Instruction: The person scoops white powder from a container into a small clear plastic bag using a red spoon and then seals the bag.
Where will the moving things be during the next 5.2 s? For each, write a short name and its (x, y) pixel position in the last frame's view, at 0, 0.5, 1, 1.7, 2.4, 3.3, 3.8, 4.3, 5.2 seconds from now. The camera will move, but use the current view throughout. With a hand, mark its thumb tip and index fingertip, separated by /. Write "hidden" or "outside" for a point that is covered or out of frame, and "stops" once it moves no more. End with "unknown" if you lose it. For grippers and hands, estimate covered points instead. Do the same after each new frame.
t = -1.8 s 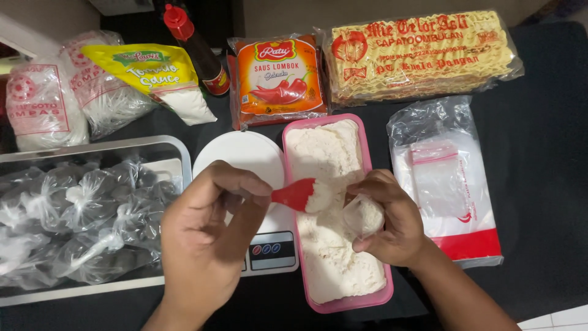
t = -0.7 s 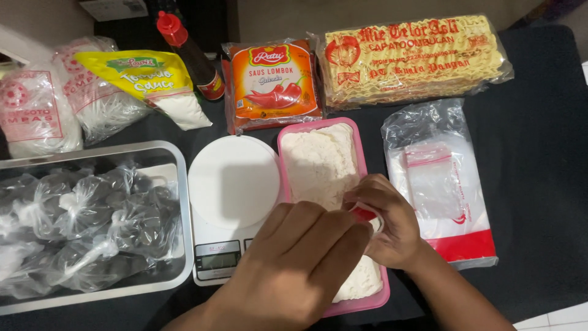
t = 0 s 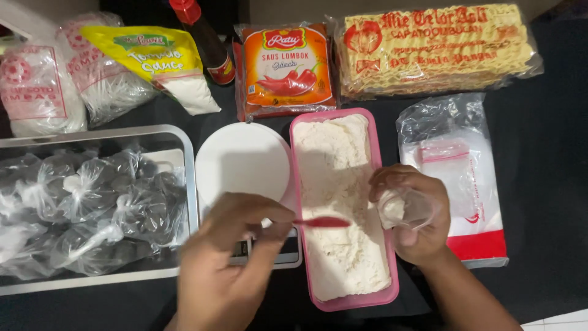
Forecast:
red plastic spoon: (320, 222) (337, 265) (318, 224) (305, 204) (308, 201) (305, 202) (312, 170) (315, 192) (319, 195)
small clear zip bag with powder: (402, 209) (399, 214) (389, 218) (383, 218) (368, 230) (389, 223) (372, 203) (373, 202) (350, 197)
left hand: (278, 222)/(286, 222) (323, 263)/(334, 263) (304, 217)/(312, 210) (286, 204)/(292, 196) (292, 205)/(303, 193) (291, 201)/(303, 194) (294, 191)/(308, 177) (308, 198)/(315, 190) (296, 191)/(305, 186)
right hand: (404, 234)/(392, 184) (392, 244)/(393, 191) (380, 248)/(377, 191) (375, 251)/(373, 191) (364, 267)/(348, 210) (397, 261)/(368, 196) (374, 237)/(356, 179) (372, 234)/(362, 181) (343, 230)/(344, 174)

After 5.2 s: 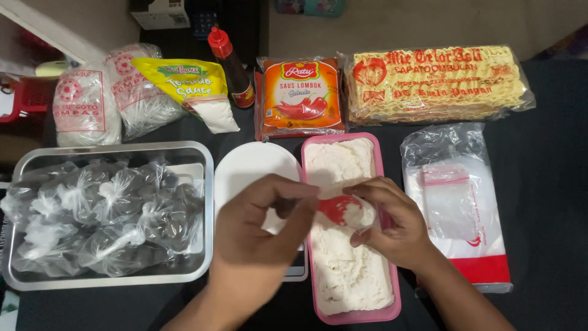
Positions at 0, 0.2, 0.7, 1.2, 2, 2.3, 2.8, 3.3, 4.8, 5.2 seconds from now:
red plastic spoon: (329, 206) (362, 202) (369, 209) (370, 221) hidden hidden (371, 208) (364, 196) (347, 224) (342, 228)
small clear zip bag with powder: (356, 212) (363, 216) (377, 219) (369, 231) (376, 230) (371, 218) (374, 215) (369, 206) (392, 177) (384, 179)
left hand: (309, 201)/(316, 198) (337, 223)/(358, 207) (365, 228)/(373, 215) (340, 237)/(360, 226) (374, 248)/(367, 254) (376, 257)/(385, 252) (364, 234)/(372, 217) (350, 215)/(359, 207) (335, 223)/(344, 219) (330, 221)/(337, 220)
right hand: (349, 243)/(352, 191) (353, 240)/(351, 194) (361, 231)/(346, 196) (376, 239)/(367, 228) (369, 281)/(358, 179) (388, 196)/(334, 199) (392, 196)/(363, 190) (391, 207)/(373, 170) (421, 175)/(401, 161) (415, 180)/(396, 166)

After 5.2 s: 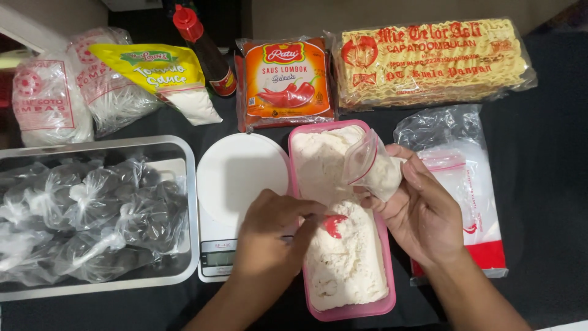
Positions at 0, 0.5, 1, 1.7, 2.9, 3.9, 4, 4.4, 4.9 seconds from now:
red plastic spoon: (330, 223) (289, 209) (293, 177) (338, 179) (313, 224) hidden hidden hidden hidden
small clear zip bag with powder: (374, 169) (370, 171) (361, 182) (361, 187) (368, 177) (366, 180) (353, 176) (342, 191) (338, 210)
left hand: (318, 216)/(325, 214) (263, 205)/(267, 201) (263, 171)/(265, 166) (308, 202)/(319, 186) (324, 225)/(305, 173) (343, 193)/(344, 188) (342, 189)/(345, 182) (322, 202)/(327, 197) (327, 226)/(322, 225)
right hand: (407, 169)/(387, 154) (403, 173)/(384, 157) (396, 177)/(373, 163) (396, 184)/(370, 169) (404, 182)/(387, 158) (397, 182)/(374, 157) (400, 185)/(377, 153) (389, 193)/(381, 160) (360, 216)/(347, 205)

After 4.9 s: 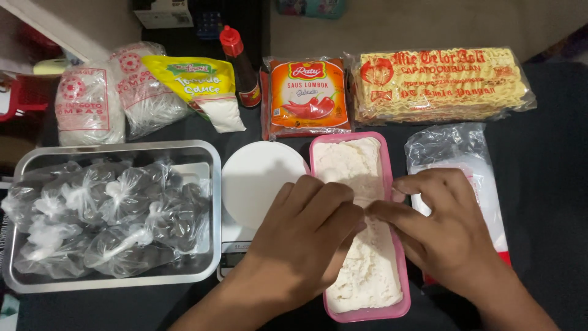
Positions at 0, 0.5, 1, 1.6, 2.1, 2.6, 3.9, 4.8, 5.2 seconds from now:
small clear zip bag with powder: (365, 208) (365, 217) (372, 221) (372, 218) (370, 210) (369, 210) (365, 206) (385, 207) (388, 210)
left hand: (357, 220)/(354, 218) (343, 223)/(346, 224) (361, 241)/(357, 241) (369, 225)/(352, 220) (356, 219)/(363, 217) (358, 213)/(364, 210) (350, 210)/(356, 182) (364, 209)/(369, 201) (369, 204)/(373, 205)
right hand: (382, 215)/(371, 205) (395, 220)/(382, 209) (399, 219)/(385, 220) (383, 233)/(393, 219) (381, 227)/(384, 218) (382, 222)/(387, 218) (396, 205)/(389, 204) (370, 216)/(361, 184) (382, 216)/(367, 195)

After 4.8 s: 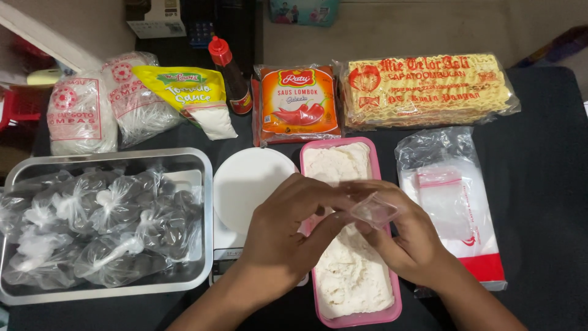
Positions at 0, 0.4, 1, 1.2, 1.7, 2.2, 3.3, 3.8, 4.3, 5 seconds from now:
red plastic spoon: (310, 222) (310, 222) (310, 222) (310, 222) (310, 222) (334, 228) (334, 206) (301, 199) (340, 211) (380, 224)
small clear zip bag with powder: (372, 212) (374, 216) (379, 234) (373, 235) (397, 198) (402, 200) (390, 213) (375, 219) (371, 219) (381, 227)
left hand: (350, 215)/(354, 206) (353, 210)/(357, 211) (362, 247)/(366, 251) (354, 231)/(363, 238) (346, 234)/(328, 213) (333, 230)/(321, 238) (326, 209)/(332, 200) (283, 197)/(284, 196) (319, 209)/(325, 209) (365, 240)/(382, 229)
right hand: (359, 222)/(350, 190) (370, 222)/(356, 201) (357, 245)/(354, 234) (352, 245)/(348, 221) (369, 220)/(372, 193) (401, 228)/(387, 180) (397, 238)/(379, 192) (370, 244)/(362, 197) (362, 244)/(359, 193) (369, 252)/(368, 207)

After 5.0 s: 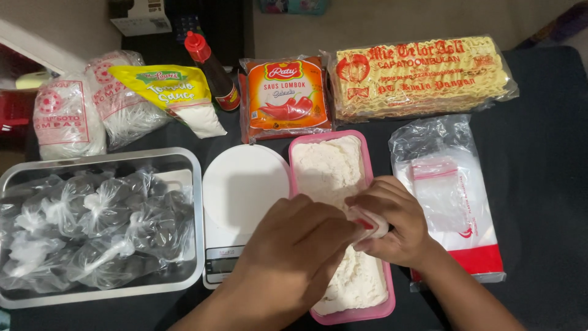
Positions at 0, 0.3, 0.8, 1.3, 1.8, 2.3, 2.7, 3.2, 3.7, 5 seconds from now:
red plastic spoon: (363, 222) (357, 218) (316, 223) (307, 222) (291, 212) (355, 215) (364, 225) (366, 228) (373, 236) hidden
small clear zip bag with powder: (369, 223) (367, 225) (374, 220) (368, 220) (360, 219) (365, 226) (377, 231) (378, 233) (379, 232) (368, 231)
left hand: (347, 240)/(363, 227) (334, 231)/(342, 225) (304, 229)/(317, 222) (291, 221)/(295, 221) (264, 206)/(266, 209) (338, 227)/(350, 217) (357, 253)/(364, 237) (355, 249)/(369, 241) (356, 250)/(375, 250) (364, 255)/(370, 237)
right hand: (356, 249)/(356, 203) (363, 250)/(355, 201) (376, 242)/(372, 198) (368, 248)/(364, 194) (347, 249)/(356, 194) (352, 246)/(358, 199) (363, 251)/(363, 210) (361, 247)/(364, 214) (365, 250)/(360, 212) (361, 256)/(364, 203)

